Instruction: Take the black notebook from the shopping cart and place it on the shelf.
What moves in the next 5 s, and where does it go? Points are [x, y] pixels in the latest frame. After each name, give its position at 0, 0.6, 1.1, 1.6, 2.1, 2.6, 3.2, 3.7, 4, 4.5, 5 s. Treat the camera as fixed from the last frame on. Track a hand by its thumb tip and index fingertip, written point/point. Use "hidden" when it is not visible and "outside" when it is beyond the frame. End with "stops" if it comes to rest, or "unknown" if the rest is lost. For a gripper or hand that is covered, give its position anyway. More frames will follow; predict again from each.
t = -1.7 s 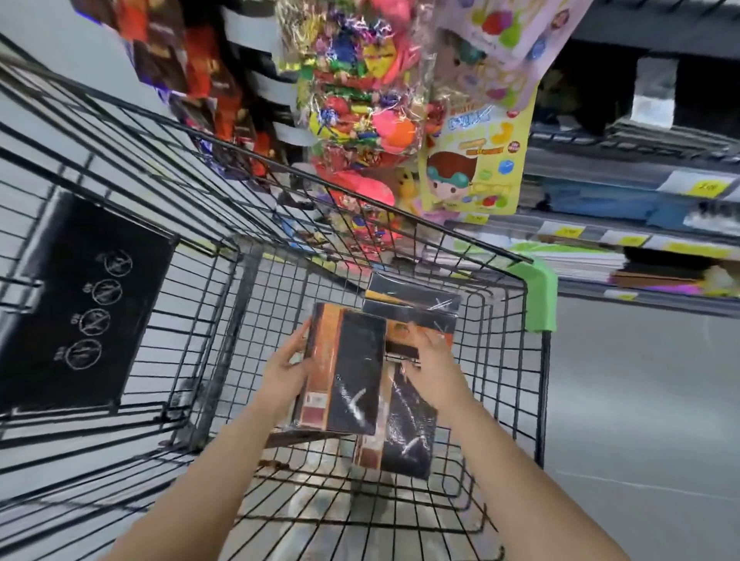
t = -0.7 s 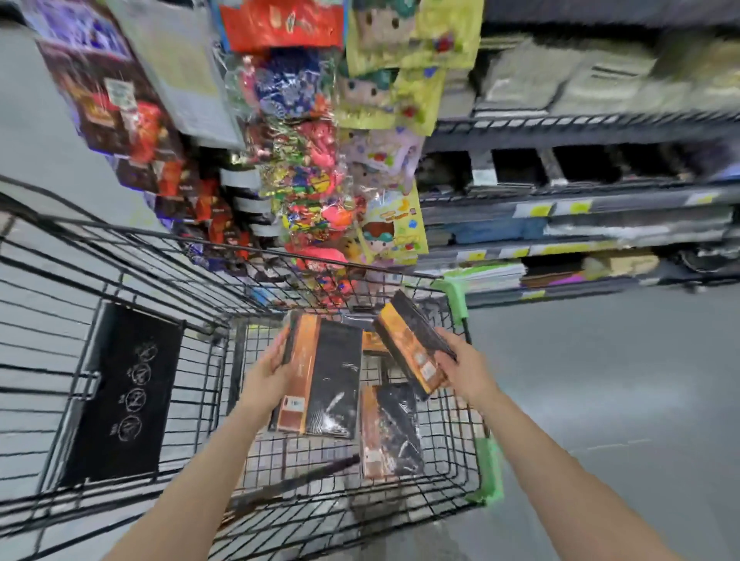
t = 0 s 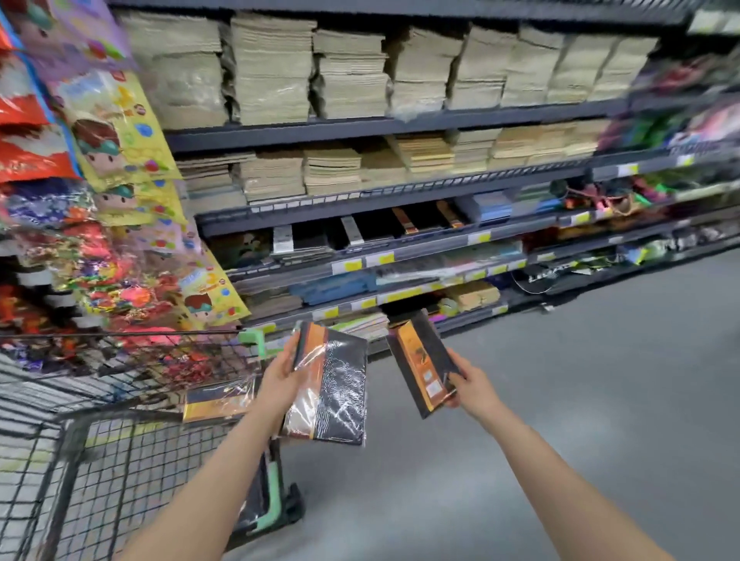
large black notebook with orange band: [326, 384] [421, 331] [437, 268] [448, 249] [449, 254] [434, 250] [441, 249] [450, 227] [433, 220] stops
small black notebook with orange band: [424, 362] [510, 333] [512, 269] [509, 236] [491, 216] [472, 216] [466, 211] stops
left hand: [306, 371]/[300, 332] [407, 315]/[405, 285] [426, 253]/[424, 233] [442, 234]/[430, 219] [443, 241]/[428, 226] [425, 241]/[415, 225] [430, 238]/[419, 224] [432, 220]/[423, 213] [404, 243]/[394, 235] [410, 235]/[401, 227] [500, 214]/[470, 215]
right hand: [454, 374]/[442, 350] [538, 346]/[528, 331] [534, 277]/[527, 269] [530, 238]/[521, 232] [512, 227]/[502, 216] [484, 225]/[487, 222] [481, 235]/[476, 231] [476, 239]/[468, 232] [453, 223]/[449, 216] [456, 218]/[453, 211] [526, 210]/[513, 197]

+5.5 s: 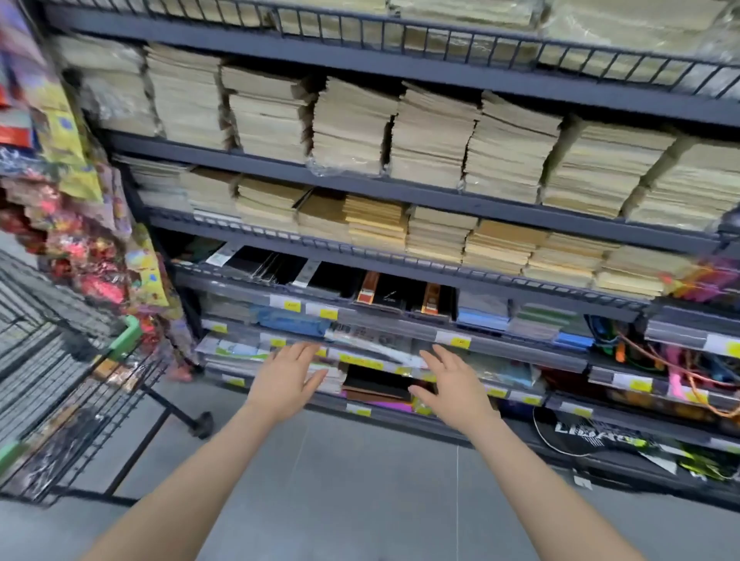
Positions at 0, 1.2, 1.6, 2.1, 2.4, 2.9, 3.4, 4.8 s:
large black notebook with orange band: [52, 449] [52, 449] [52, 449] [52, 449] [52, 449] [51, 445] [49, 394] outside
small black notebook with orange band: [118, 370] [118, 370] [118, 370] [118, 370] [118, 370] [118, 370] [118, 370] [48, 350]
left hand: [326, 367]/[316, 351] [7, 446]/[14, 423] outside outside outside/[16, 362] [33, 436]/[49, 425] [26, 394]/[38, 383] outside
right hand: [410, 381]/[421, 345] [137, 435]/[159, 400] [75, 385]/[95, 358] [23, 355]/[45, 330] [22, 380]/[59, 361] [54, 435]/[86, 427] [62, 382]/[86, 365] [45, 358]/[65, 354]

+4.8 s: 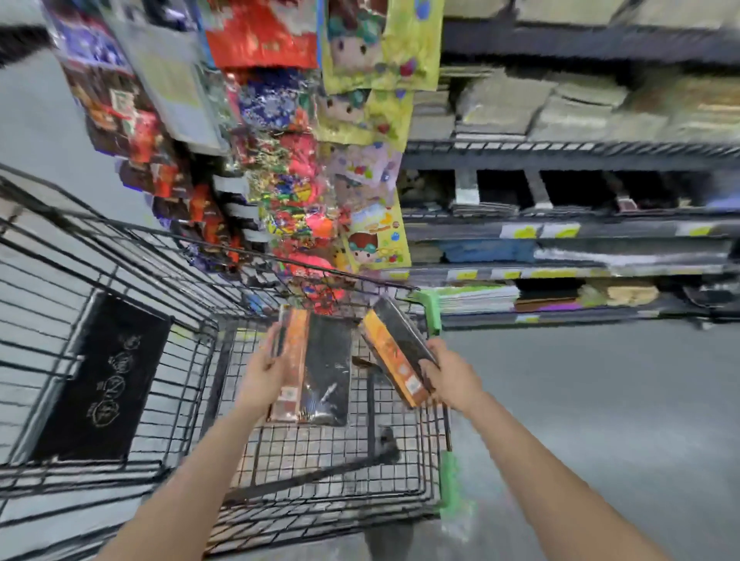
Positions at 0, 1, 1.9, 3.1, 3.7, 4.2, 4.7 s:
large black notebook with orange band: [312, 368] [668, 361] [701, 258] [666, 242] [678, 245] [696, 213] [654, 198]
small black notebook with orange band: [400, 350] outside outside [724, 195] [721, 188] stops
left hand: [286, 356]/[278, 326] [640, 339]/[633, 300] [680, 238]/[674, 218] [656, 233]/[639, 217] [664, 235]/[651, 216] [684, 201]/[660, 191] [657, 208]/[635, 202]
right hand: [423, 360]/[425, 349] outside outside [727, 216]/[721, 208] [724, 210]/[719, 200] [730, 241]/[709, 230] [683, 208]/[673, 201]

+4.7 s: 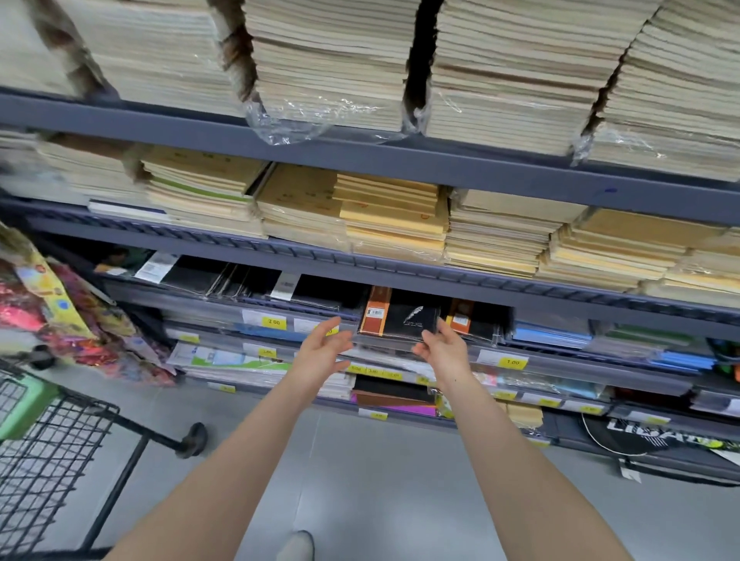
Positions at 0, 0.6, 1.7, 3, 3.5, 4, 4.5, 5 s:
left hand: [346, 334]/[341, 318] [408, 352]/[415, 338] [462, 356]/[454, 318] [447, 328]/[440, 316] [461, 326]/[444, 321] [461, 325]/[448, 332] [469, 333]/[450, 336] [465, 328]/[449, 327]
right hand: [424, 336]/[436, 322] [495, 374]/[495, 350] [486, 338]/[492, 317] [496, 334]/[499, 317] [496, 331]/[498, 316] [497, 333]/[499, 318] stops

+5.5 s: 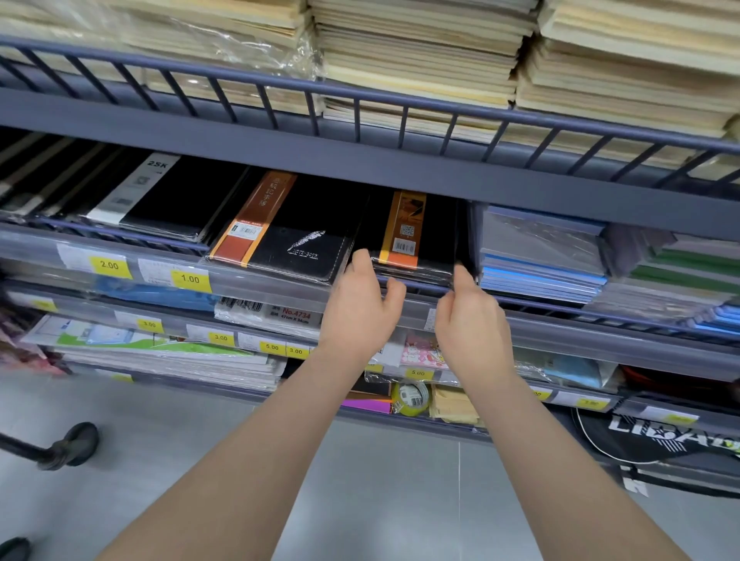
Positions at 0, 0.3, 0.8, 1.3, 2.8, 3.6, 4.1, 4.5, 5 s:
large black notebook with orange band: [291, 228] [291, 228] [291, 228] [294, 222] [294, 212] [290, 209] [290, 210] [290, 208] [277, 209]
left hand: [391, 275]/[375, 274] [410, 307]/[370, 244] [266, 305]/[255, 230] [230, 245]/[232, 206] [260, 235]/[221, 252] [256, 243]/[220, 255] [263, 249]/[219, 247] [260, 251]/[228, 247] [254, 248]/[234, 231]
right hand: [454, 290]/[458, 259] [464, 304]/[468, 256] [299, 290]/[329, 227] [311, 261]/[344, 225] [319, 248]/[336, 275] [314, 243]/[329, 262] [305, 257]/[344, 260] [302, 257]/[341, 267] [310, 251]/[349, 222]

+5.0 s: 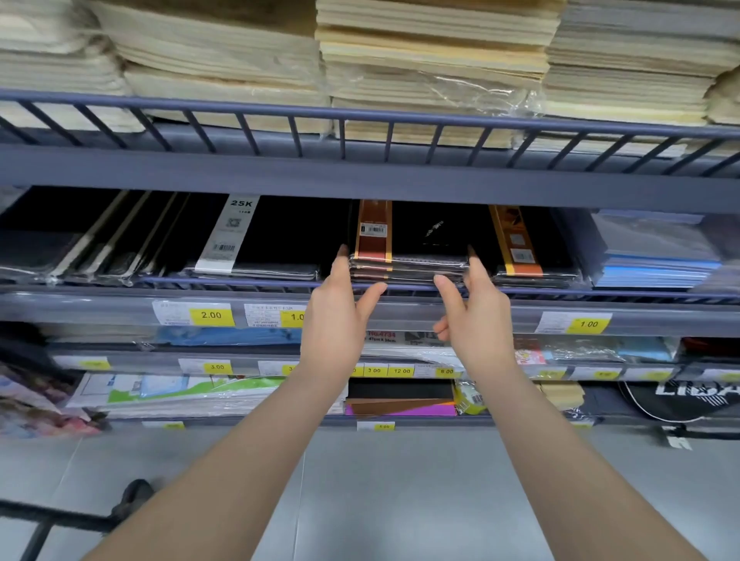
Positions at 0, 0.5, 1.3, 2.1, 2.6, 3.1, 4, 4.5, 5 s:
stack of black notebooks with white bands: [69, 234] [69, 234] [69, 234] [69, 234] [69, 234] [70, 235] [86, 230] [102, 229] [111, 227]
left hand: [377, 277]/[344, 262] [286, 281]/[244, 229] [224, 274]/[190, 252] [94, 287]/[71, 218] outside outside [24, 255]/outside [24, 254]/outside [44, 250]/outside
right hand: [440, 273]/[467, 239] [388, 264]/[421, 204] [295, 272]/[318, 246] [194, 269]/[216, 217] outside/[26, 207] [35, 262]/[66, 211] [62, 253]/[105, 188] [85, 265]/[157, 253] [101, 251]/[155, 261]

